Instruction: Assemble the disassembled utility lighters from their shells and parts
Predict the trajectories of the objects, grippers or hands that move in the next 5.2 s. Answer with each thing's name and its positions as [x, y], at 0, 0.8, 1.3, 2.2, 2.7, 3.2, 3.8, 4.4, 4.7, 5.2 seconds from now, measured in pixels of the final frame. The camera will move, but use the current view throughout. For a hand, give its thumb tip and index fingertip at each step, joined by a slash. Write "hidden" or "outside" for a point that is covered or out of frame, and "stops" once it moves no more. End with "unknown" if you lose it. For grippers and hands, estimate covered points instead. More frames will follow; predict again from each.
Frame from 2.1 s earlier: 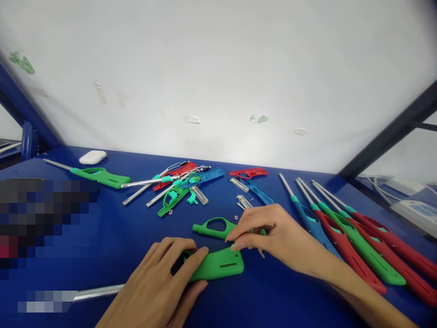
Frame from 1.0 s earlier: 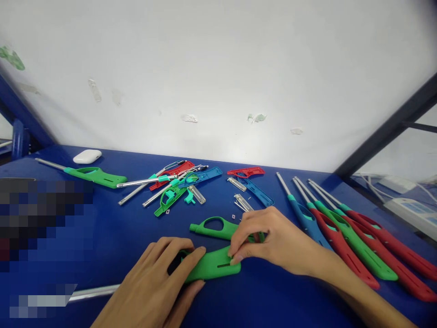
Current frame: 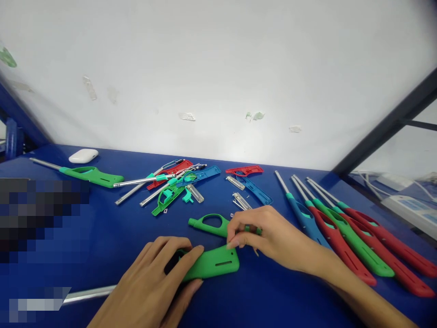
small screwdriver with translucent red handle: [250, 231] [262, 228] [259, 238] hidden hidden hidden hidden hidden hidden hidden
tiny silver screw: [229, 249] [231, 237] [230, 257] hidden hidden hidden hidden hidden [229, 251] hidden
right hand: [228, 240]/[232, 249] [231, 232]/[231, 239] [228, 254]/[229, 260] [233, 239]/[228, 250] [236, 245]/[231, 258] [235, 245]/[232, 253] [229, 248]/[235, 246] [231, 257]/[228, 254] [236, 251]/[227, 254] [222, 273]/[212, 253]

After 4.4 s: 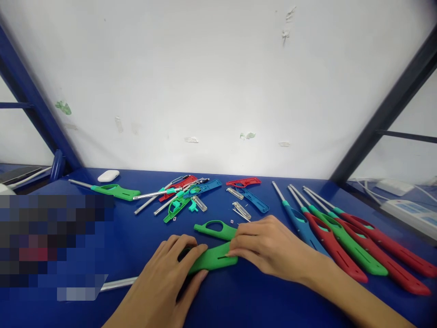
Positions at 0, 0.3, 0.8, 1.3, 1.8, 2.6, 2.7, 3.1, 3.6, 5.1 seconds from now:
green utility lighter: [196, 261] [196, 261] [196, 262] [196, 262] [196, 262] [193, 261] [193, 260] [198, 261] [190, 273] [172, 282]
tiny silver screw: hidden [228, 247] hidden hidden hidden hidden hidden [212, 264] hidden hidden
left hand: [200, 269]/[210, 246] [201, 268]/[212, 245] [200, 269]/[212, 247] [201, 268]/[211, 246] [201, 269]/[211, 245] [203, 270]/[216, 258] [202, 271]/[216, 263] [200, 266]/[210, 267] [201, 268]/[216, 268] [210, 282]/[219, 276]
right hand: [230, 252]/[229, 253] [233, 246]/[227, 251] [223, 267]/[214, 252] [225, 246]/[219, 248] [229, 233]/[230, 238] [218, 263]/[220, 268] [215, 267]/[218, 270] [220, 275]/[219, 253] [214, 310]/[206, 254] [211, 303]/[195, 253]

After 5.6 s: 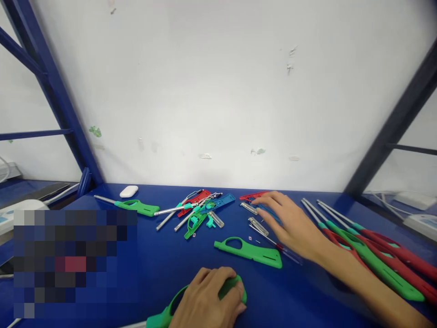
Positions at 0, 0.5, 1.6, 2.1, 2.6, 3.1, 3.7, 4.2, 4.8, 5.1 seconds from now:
green utility lighter: [199, 299] [200, 282] [196, 283] [195, 283] [196, 284] [196, 284] [195, 282] [198, 279] [193, 278] [193, 279]
small screwdriver with translucent red handle: [279, 246] [279, 246] [258, 221] [252, 238] [251, 239] [243, 246] [231, 255] [209, 248] [230, 245] [231, 238]
left hand: [233, 288]/[242, 295] [227, 288]/[240, 280] [224, 284]/[230, 252] [229, 284]/[240, 269] [233, 283]/[242, 269] [231, 282]/[240, 275] [226, 286]/[236, 275] [231, 289]/[237, 273] [227, 283]/[236, 266] [227, 281]/[236, 265]
right hand: [259, 211]/[251, 206] [267, 232]/[273, 237] [260, 210]/[252, 222] [253, 226]/[250, 242] [252, 228]/[249, 243] [232, 252]/[229, 233] [230, 248]/[214, 246] [224, 237]/[207, 227] [236, 232]/[220, 227] [235, 234]/[220, 226]

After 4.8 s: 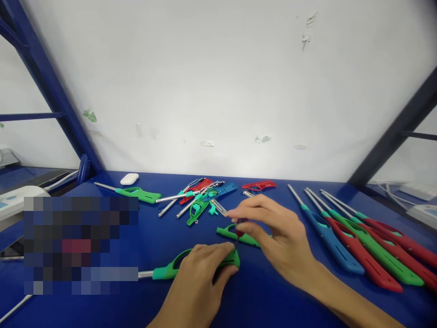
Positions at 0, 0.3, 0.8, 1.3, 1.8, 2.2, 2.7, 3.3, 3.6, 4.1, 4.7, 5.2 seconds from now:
green utility lighter: [197, 261] [197, 263] [198, 262] [198, 261] [197, 262] [198, 262] [198, 262] [198, 261] [197, 260] [197, 260] [215, 269] [219, 251]
small screwdriver with translucent red handle: [239, 232] [240, 226] [243, 228] [245, 228] [246, 234] [247, 234] [245, 231] [248, 228] [245, 231] [251, 214] [225, 243] hidden
green lighter shell half: [244, 238] [244, 238] [244, 238] [244, 238] [244, 238] [244, 238] [244, 238] [244, 238] [244, 238] [244, 238] [250, 229] [244, 227]
left hand: [230, 267]/[239, 251] [230, 265]/[239, 250] [232, 264]/[240, 249] [231, 264]/[239, 249] [230, 264]/[239, 249] [231, 264]/[239, 249] [230, 264]/[239, 250] [231, 263]/[237, 249] [231, 264]/[237, 250] [231, 263]/[238, 249] [232, 269]/[251, 257] [223, 271]/[249, 273]
right hand: [242, 219]/[226, 214] [241, 221]/[225, 213] [248, 220]/[230, 213] [249, 225]/[229, 217] [252, 223]/[231, 223] [246, 225]/[230, 221] [245, 222]/[227, 213] [242, 219]/[231, 214] [243, 219]/[226, 212] [247, 205]/[254, 202] [231, 227]/[230, 230] [229, 235]/[205, 240]

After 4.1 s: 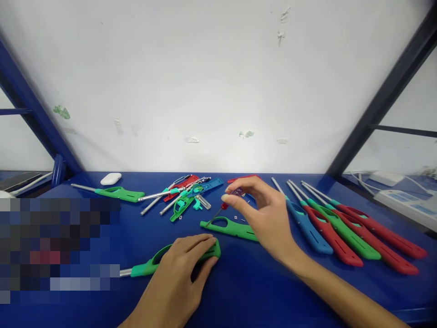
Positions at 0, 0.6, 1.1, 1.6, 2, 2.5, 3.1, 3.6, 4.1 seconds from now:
green utility lighter: [178, 255] [192, 262] [193, 244] [206, 199] [195, 211] [212, 198] [220, 201] [211, 203] [216, 201]
small screwdriver with translucent red handle: [225, 205] [198, 243] stops
green lighter shell half: [232, 229] [230, 221] [218, 218] stops
left hand: [211, 255]/[219, 241] [210, 260]/[228, 247] [199, 262]/[223, 262] [189, 242]/[196, 212] [193, 246]/[187, 207] [196, 244]/[197, 212] [196, 246]/[200, 217] [198, 249]/[203, 221] [199, 250]/[206, 223]
right hand: [222, 197]/[228, 193] [211, 220]/[210, 223] [203, 227]/[181, 234] [205, 221]/[208, 194] [208, 243]/[197, 189] [215, 214]/[211, 183] [215, 201]/[213, 203] [218, 195]/[214, 213] [218, 195]/[215, 206]

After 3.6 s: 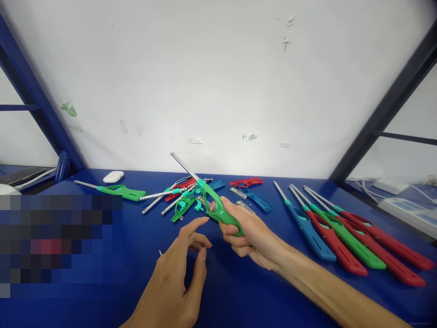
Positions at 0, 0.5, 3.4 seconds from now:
green utility lighter: [215, 204] [220, 201] [352, 218]
green lighter shell half: [221, 219] [221, 219] [244, 235]
left hand: [199, 250]/[205, 222] [200, 252]/[208, 224] [202, 274]/[210, 252]
right hand: [221, 196]/[216, 214] [221, 196]/[218, 208] [260, 238]/[246, 230]

